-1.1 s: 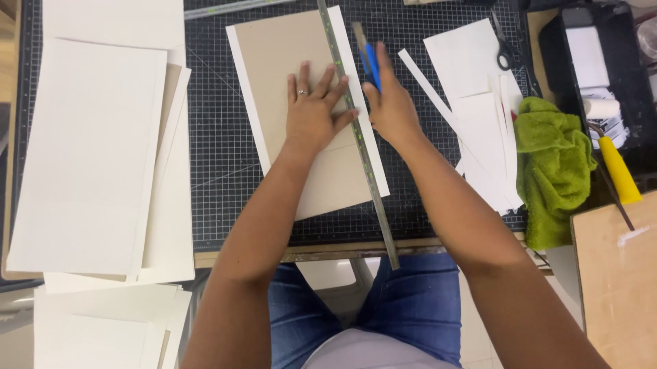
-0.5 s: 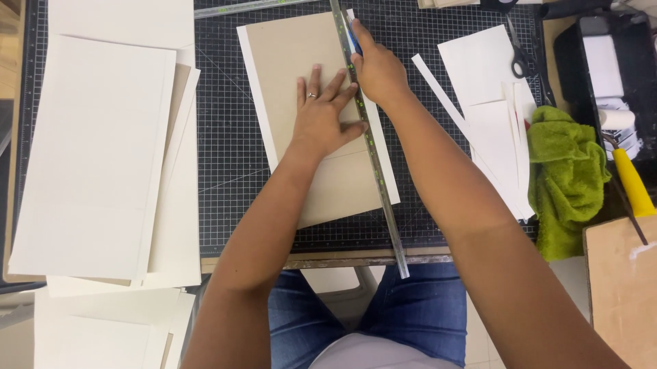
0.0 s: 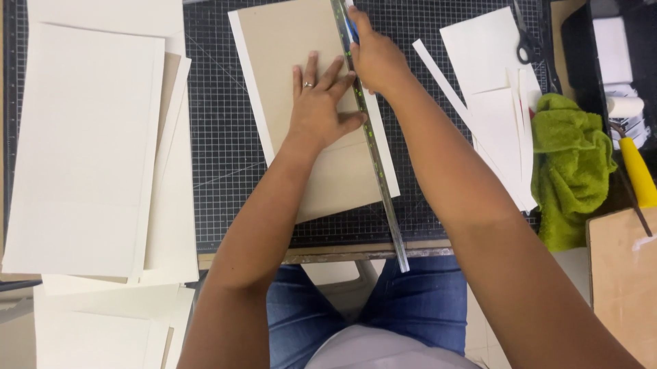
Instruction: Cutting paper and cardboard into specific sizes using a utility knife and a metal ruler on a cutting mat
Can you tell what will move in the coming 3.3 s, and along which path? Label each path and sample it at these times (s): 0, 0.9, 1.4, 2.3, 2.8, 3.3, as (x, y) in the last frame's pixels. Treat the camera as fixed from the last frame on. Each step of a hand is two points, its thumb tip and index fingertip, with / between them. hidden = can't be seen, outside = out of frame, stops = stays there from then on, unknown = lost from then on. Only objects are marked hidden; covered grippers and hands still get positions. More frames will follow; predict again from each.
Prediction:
blue utility knife: (351, 26) (395, 207) (401, 230) (491, 183) (451, 227) (435, 207)
long metal ruler with green marks: (370, 131) (370, 131) (370, 131) (370, 131) (376, 133) (415, 130)
brown cardboard sheet with white paper edges: (312, 105) (312, 105) (312, 105) (312, 105) (308, 129) (305, 169)
left hand: (364, 118)/(353, 74) (362, 119)/(357, 87) (370, 144)/(362, 101) (370, 141)/(357, 102) (351, 196)/(336, 158) (285, 255)/(273, 229)
right hand: (355, 44)/(353, 11) (397, 228)/(400, 192) (403, 258)/(404, 221) (467, 202)/(498, 184) (409, 256)/(431, 241) (409, 229)/(431, 214)

